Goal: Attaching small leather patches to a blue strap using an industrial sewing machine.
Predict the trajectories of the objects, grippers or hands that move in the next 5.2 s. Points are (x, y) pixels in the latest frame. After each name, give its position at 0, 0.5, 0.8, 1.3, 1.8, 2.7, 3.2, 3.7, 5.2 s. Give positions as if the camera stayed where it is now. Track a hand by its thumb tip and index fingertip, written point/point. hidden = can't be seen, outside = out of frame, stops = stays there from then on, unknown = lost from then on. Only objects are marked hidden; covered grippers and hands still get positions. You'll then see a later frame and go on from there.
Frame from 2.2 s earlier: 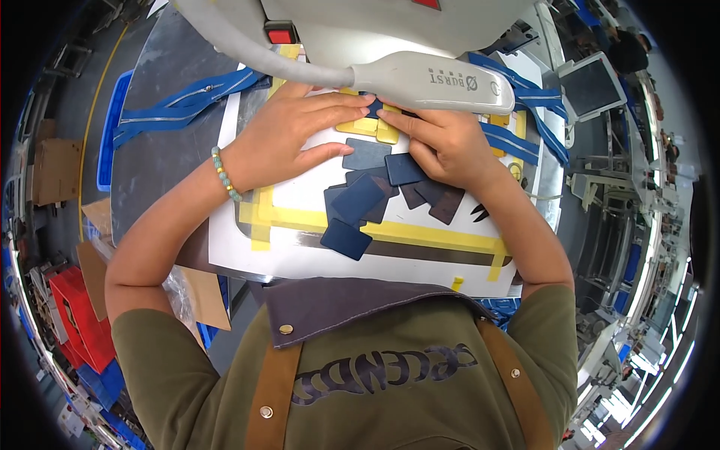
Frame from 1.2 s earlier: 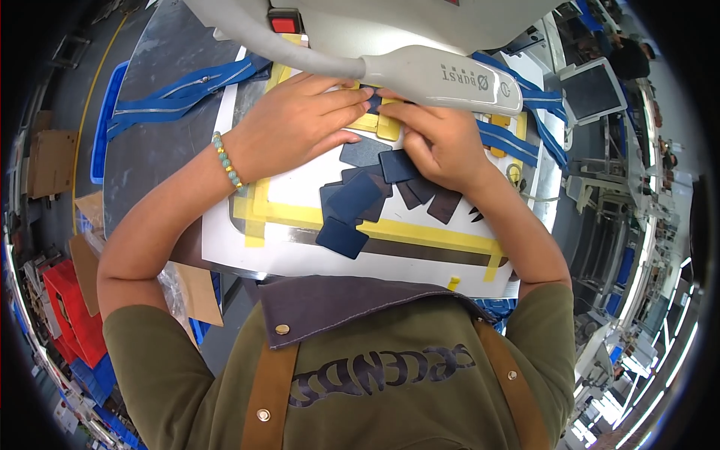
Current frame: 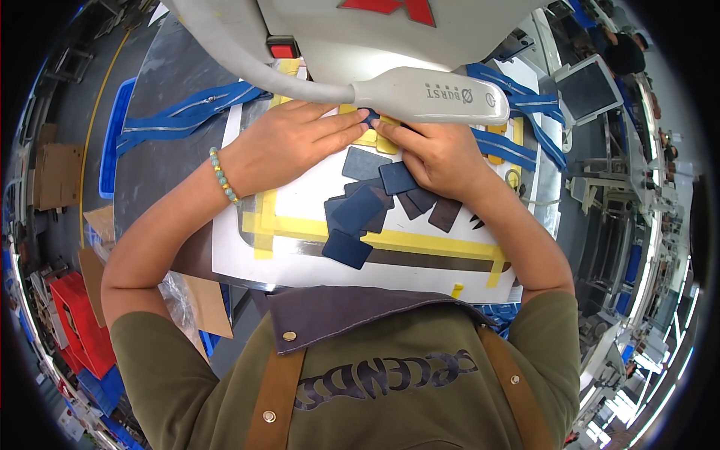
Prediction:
blue zipper strap: (501, 147) (505, 149) (502, 148) (504, 149) (512, 153) (518, 148) (517, 148) (517, 174) (471, 155)
navy leather end patch: (370, 117) (369, 116) (368, 116) (368, 117) (367, 115) (370, 120) (370, 120) (370, 120) (384, 140)
left hand: (331, 144)/(361, 128) (331, 142)/(356, 128) (329, 141)/(354, 128) (330, 142)/(355, 129) (332, 138)/(353, 125) (317, 133)/(322, 121) (296, 111)/(323, 92) (300, 120)/(331, 99) (365, 137)/(367, 137)
right hand: (406, 144)/(382, 128) (428, 154)/(392, 131) (427, 157)/(388, 129) (425, 162)/(393, 132) (430, 158)/(391, 134) (428, 150)/(397, 124) (426, 137)/(411, 109) (424, 125)/(417, 116) (449, 125)/(426, 118)

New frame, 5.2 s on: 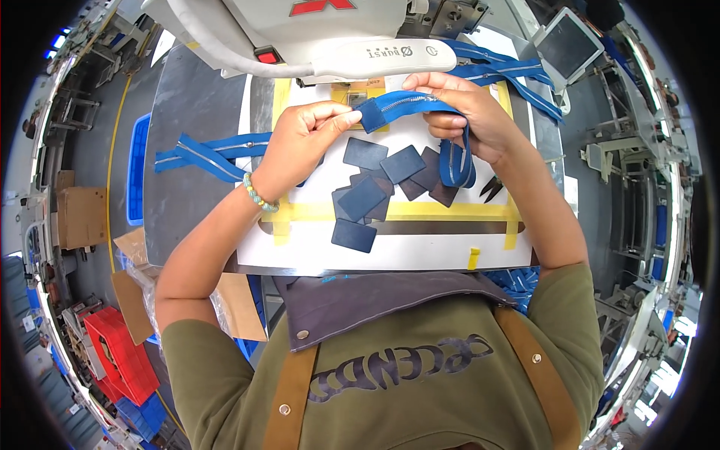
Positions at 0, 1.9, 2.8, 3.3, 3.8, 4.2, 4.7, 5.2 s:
blue zipper strap: (452, 115) (431, 151) (432, 151) (432, 151) (432, 151) (432, 152) (433, 149) (479, 114)
navy leather end patch: (370, 115) (357, 122) (358, 122) (358, 123) (357, 123) (357, 124) (359, 119) (406, 84)
blue zipper strap with leather tab: (212, 163) (212, 163) (212, 163) (212, 163) (212, 163) (212, 163) (212, 163) (227, 165)
left hand: (356, 118)/(360, 120) (349, 115)/(349, 129) (352, 118)/(350, 130) (352, 118)/(350, 130) (352, 118)/(350, 130) (351, 118)/(349, 130) (342, 109)/(351, 119) (300, 173)/(305, 130)
right hand: (426, 93)/(405, 91) (386, 125)/(379, 132) (386, 123)/(380, 130) (387, 124)/(380, 131) (387, 123)/(380, 131) (386, 124)/(380, 132) (392, 117)/(382, 123) (444, 78)/(427, 80)

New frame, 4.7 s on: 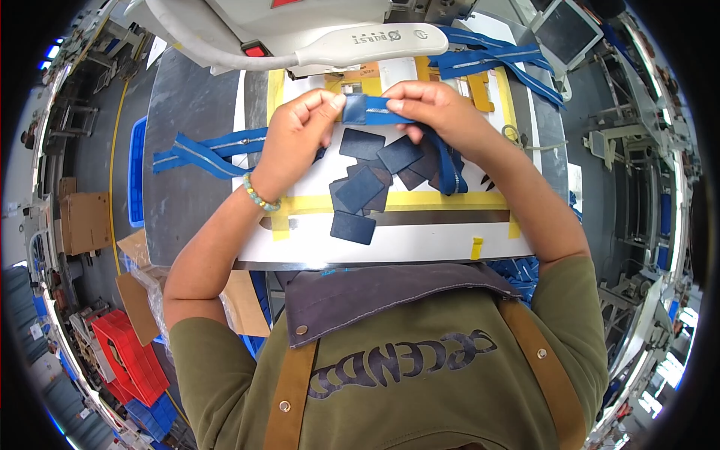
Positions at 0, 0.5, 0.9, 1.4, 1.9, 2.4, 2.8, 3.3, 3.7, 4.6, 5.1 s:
blue zipper strap: (433, 137) (479, 100) (474, 99) (477, 110) (377, 231) (384, 237) (381, 236) (367, 238) (399, 230) hidden hidden
navy leather end patch: (354, 108) (405, 71) (402, 73) (392, 85) (330, 158) (340, 173) (333, 173) (339, 184) (393, 190) hidden hidden
blue zipper strap with leather tab: (225, 144) (226, 144) (227, 145) (232, 140) (233, 143) (233, 143) (233, 143) (261, 138) (263, 144) (234, 142) (227, 135)
black thread snips: (488, 180) (488, 180) (488, 180) (488, 180) (488, 157) (486, 135) (360, 149) hidden hidden (460, 130) (460, 130)
left hand: (337, 100)/(348, 109) (297, 166)/(301, 122) (272, 118)/(265, 147) (264, 121)/(261, 111) (332, 162)/(352, 139) (337, 171)/(346, 155) (331, 173)/(346, 167) (341, 186)/(356, 184) (382, 210)/(399, 187) (273, 118)/(273, 111) (262, 146)/(265, 121)
right hand: (390, 106)/(380, 112) (442, 64)/(425, 67) (438, 68)/(422, 72) (433, 89)/(414, 84) (455, 204)/(437, 183) (477, 124)/(460, 116) (349, 146)/(350, 138) (361, 127)/(368, 116) (430, 187)/(416, 146) (572, 186)/(572, 183) (588, 187)/(589, 184)

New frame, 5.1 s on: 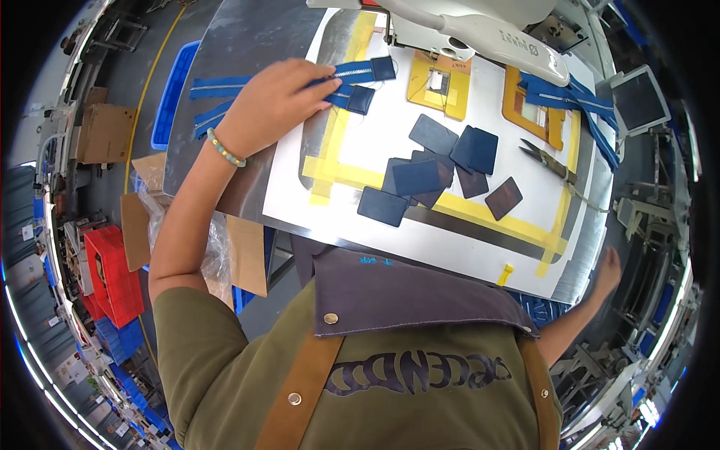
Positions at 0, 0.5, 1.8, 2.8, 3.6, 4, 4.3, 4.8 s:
blue zipper strap with leather tab: (292, 79) (265, 102) (169, 87) hidden hidden hidden hidden hidden
blue zipper strap with leather tab: (242, 88) (242, 88) (156, 105) hidden hidden hidden hidden hidden
navy leather patch: (480, 151) (480, 151) (480, 151) (480, 151) (484, 151) (486, 185) stops
navy leather patch: (464, 148) (464, 148) (464, 148) (464, 148) (466, 150) (461, 176) stops
left hand: (323, 103)/(336, 78) (315, 57)/(318, 78) (161, 36)/(168, 35) outside (413, 170)/(456, 122) (376, 113)/(382, 77) (411, 104)/(399, 85) (463, 102)/(452, 99)
right hand: (610, 251)/(611, 248) (608, 200)/(604, 183) (529, 142)/(521, 130) (546, 170)/(542, 156) (485, 168)/(484, 146) (483, 177)/(482, 153) (475, 119)/(478, 114) (479, 104)/(478, 98)

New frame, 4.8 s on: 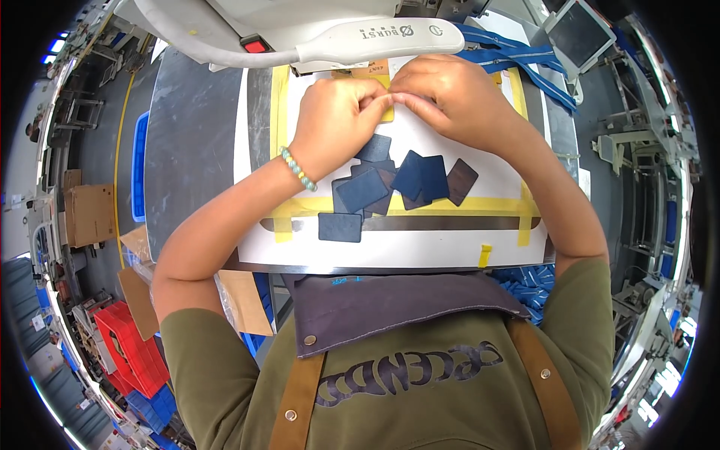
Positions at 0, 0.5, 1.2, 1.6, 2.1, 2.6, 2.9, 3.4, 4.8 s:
dark brown leather patch: (460, 181) (460, 181) (458, 189) (456, 186) (453, 185) (450, 174) (405, 140) (364, 92) (368, 94)
left hand: (390, 103)/(380, 103) (270, 89)/(265, 94) (352, 135)/(369, 108) (357, 133)/(396, 114) (382, 110)/(406, 76) (376, 196)/(387, 182) (384, 181)/(391, 155) (329, 116)/(347, 99) (335, 109)/(350, 100)
right hand: (403, 100)/(402, 94) (442, 116)/(444, 108) (468, 205)/(464, 185) (470, 208)/(458, 178) (471, 187)/(461, 173) (478, 177)/(455, 164) (422, 146)/(415, 135) (407, 105)/(393, 97) (406, 106)/(393, 97)

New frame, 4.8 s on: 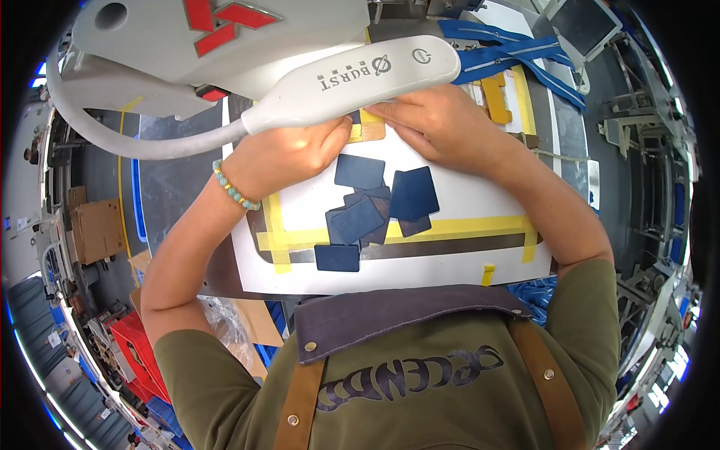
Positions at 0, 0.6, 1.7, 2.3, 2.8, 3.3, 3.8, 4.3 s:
blue zipper strap: (510, 57) (510, 57) (510, 57) (510, 57) (506, 62) (487, 130) (449, 96) (464, 88)
left hand: (322, 131)/(337, 121) (309, 131)/(323, 119) (314, 139)/(325, 126) (319, 143)/(334, 129) (334, 151)/(346, 137) (398, 161)/(407, 152) (349, 133)/(348, 127) (349, 140)/(352, 127)
right hand: (399, 123)/(384, 114) (394, 126)/(372, 122) (385, 131)/(351, 123) (390, 129)/(356, 119) (491, 63)/(486, 51) (437, 162)/(431, 160) (519, 73)/(488, 42) (399, 114)/(380, 97)

